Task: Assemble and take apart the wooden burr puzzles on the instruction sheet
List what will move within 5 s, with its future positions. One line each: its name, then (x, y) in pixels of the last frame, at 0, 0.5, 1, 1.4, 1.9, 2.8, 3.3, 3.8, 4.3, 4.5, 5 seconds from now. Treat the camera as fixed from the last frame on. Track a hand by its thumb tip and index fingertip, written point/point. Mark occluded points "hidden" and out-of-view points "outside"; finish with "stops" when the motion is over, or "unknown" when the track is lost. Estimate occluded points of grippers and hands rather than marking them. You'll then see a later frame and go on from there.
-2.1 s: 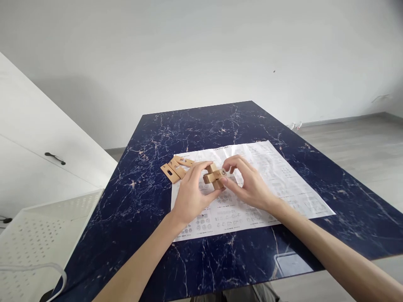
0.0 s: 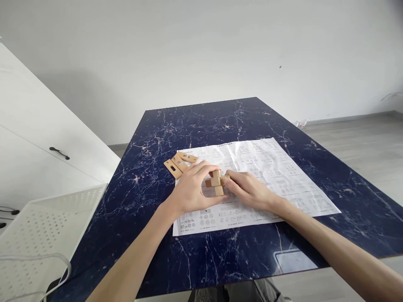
wooden cross-shaped burr puzzle: (217, 182) (220, 180) (220, 178) (221, 176) (224, 175) (225, 173) (224, 177) (226, 181) (223, 173) (224, 173) (224, 176)
left hand: (228, 197)/(221, 175) (228, 186)/(225, 168) (227, 185)/(225, 165) (217, 170)/(226, 174) (232, 187)/(232, 178) (235, 186)/(228, 157) (241, 195)/(223, 159) (237, 197)/(225, 163) (237, 188)/(226, 164) (236, 188)/(226, 162) (236, 193)/(230, 167)
right hand: (224, 179)/(235, 189) (225, 171)/(239, 185) (225, 169)/(241, 185) (228, 177)/(241, 186) (230, 181)/(246, 190) (234, 173)/(246, 189) (230, 175)/(228, 184) (231, 182)/(222, 172) (231, 173)/(234, 185) (232, 170)/(235, 184) (229, 178)/(229, 187)

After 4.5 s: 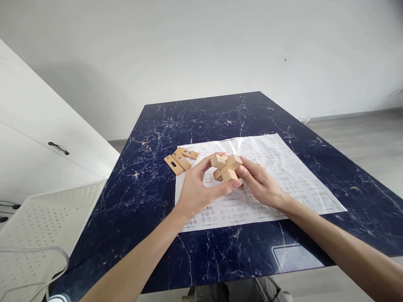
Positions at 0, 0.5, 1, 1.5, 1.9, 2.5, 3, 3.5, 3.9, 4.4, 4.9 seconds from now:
left hand: (239, 185)/(228, 157) (238, 190)/(233, 163) (240, 179)/(227, 158) (239, 187)/(228, 161) (241, 196)/(236, 164) (241, 197)/(238, 156) (242, 185)/(226, 163) (234, 176)/(225, 167) (241, 184)/(226, 165) (236, 190)/(226, 160) (241, 186)/(223, 163)
right hand: (235, 166)/(238, 180) (231, 175)/(231, 184) (233, 173)/(231, 178) (232, 176)/(230, 183) (231, 178)/(233, 186) (234, 177)/(225, 176) (235, 180)/(240, 183) (229, 177)/(240, 188) (231, 181)/(237, 186) (228, 179)/(232, 186) (233, 180)/(232, 183)

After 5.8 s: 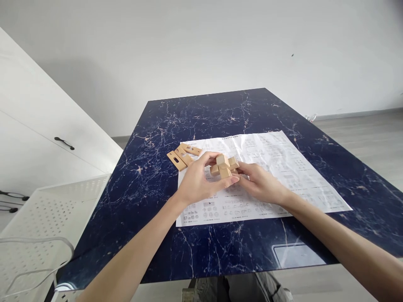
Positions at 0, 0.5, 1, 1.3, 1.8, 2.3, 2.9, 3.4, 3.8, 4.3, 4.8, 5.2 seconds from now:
wooden cross-shaped burr puzzle: (224, 167) (222, 169) (223, 170) (224, 169) (225, 171) (233, 180) (252, 246) (269, 268) (274, 268) (287, 295) (277, 294) (281, 301)
left hand: (236, 181)/(224, 160) (239, 183)/(232, 162) (238, 183)/(229, 164) (242, 181)/(228, 163) (243, 182)/(230, 163) (254, 204)/(246, 167) (275, 283)/(264, 218) (292, 300)/(280, 240) (288, 285)/(281, 243) outside/(293, 263) outside/(270, 255) outside/(277, 263)
right hand: (231, 175)/(232, 180) (231, 177)/(231, 180) (230, 181)/(227, 185) (232, 177)/(231, 181) (232, 180)/(233, 187) (237, 194)/(241, 199) (300, 283)/(241, 215) (288, 285)/(241, 244) (281, 269)/(254, 243) outside/(257, 276) outside outside

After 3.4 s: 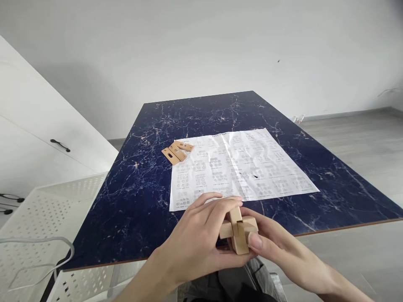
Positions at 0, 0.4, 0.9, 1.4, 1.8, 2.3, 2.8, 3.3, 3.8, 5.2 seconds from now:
wooden cross-shaped burr puzzle: (239, 229) (243, 230) (250, 246) (242, 245) (244, 248) (233, 246) (242, 269) (246, 273) (249, 278) (231, 250)
left hand: (256, 252)/(247, 207) (255, 243)/(247, 208) outside/(256, 223) outside/(241, 221) outside/(243, 223) outside/(232, 223) outside/(245, 249) outside/(247, 255) outside/(253, 259) (234, 248)/(240, 234)
right hand: (248, 235)/(221, 217) (246, 227)/(231, 217) (266, 243)/(231, 238) (264, 243)/(246, 277) (259, 246)/(248, 276) (254, 247)/(247, 270) (251, 267)/(266, 281) (256, 270)/(262, 279) (263, 283)/(268, 284) (242, 255)/(245, 277)

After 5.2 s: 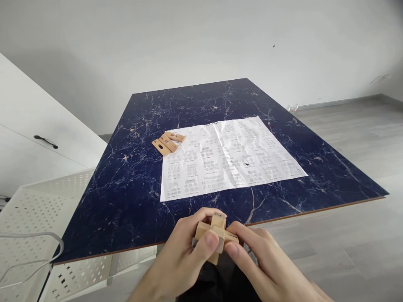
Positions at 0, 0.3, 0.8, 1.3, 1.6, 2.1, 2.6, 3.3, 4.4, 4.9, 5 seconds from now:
wooden cross-shaped burr puzzle: (216, 236) (218, 223) (217, 160) (211, 151) (212, 151) (211, 152) (209, 152) (210, 153) (217, 144) (215, 151) (215, 151)
left hand: (216, 233)/(226, 220) (222, 229)/(226, 208) (219, 158)/(221, 153) (211, 138)/(217, 150) (211, 140)/(218, 149) (211, 141)/(214, 142) (212, 146)/(199, 162) (213, 145)/(205, 163) (227, 160)/(205, 147) (227, 165)/(215, 139) (226, 165)/(215, 140)
right hand: (226, 240)/(229, 260) (226, 229)/(230, 245) (216, 163)/(227, 172) (210, 140)/(219, 156) (210, 140)/(221, 156) (211, 140)/(221, 157) (212, 148)/(220, 161) (215, 144)/(220, 162) (222, 136)/(209, 146) (222, 137)/(211, 158) (227, 133)/(210, 159)

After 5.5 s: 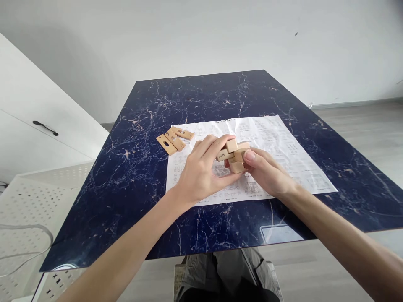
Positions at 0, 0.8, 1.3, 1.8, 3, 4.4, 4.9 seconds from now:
wooden cross-shaped burr puzzle: (234, 155) (240, 160) (239, 162) (243, 161) (250, 186) (257, 234) (242, 216)
left hand: (243, 169)/(240, 141) (241, 169)/(242, 148) (238, 166)/(236, 156) (244, 166)/(240, 157) (265, 234)/(278, 169) (293, 291)/(294, 212) (243, 227)/(248, 203)
right hand: (244, 151)/(226, 163) (258, 144)/(227, 163) (255, 156)/(234, 149) (257, 153)/(230, 147) (264, 190)/(251, 202) (289, 255)/(244, 221) (215, 232)/(228, 214)

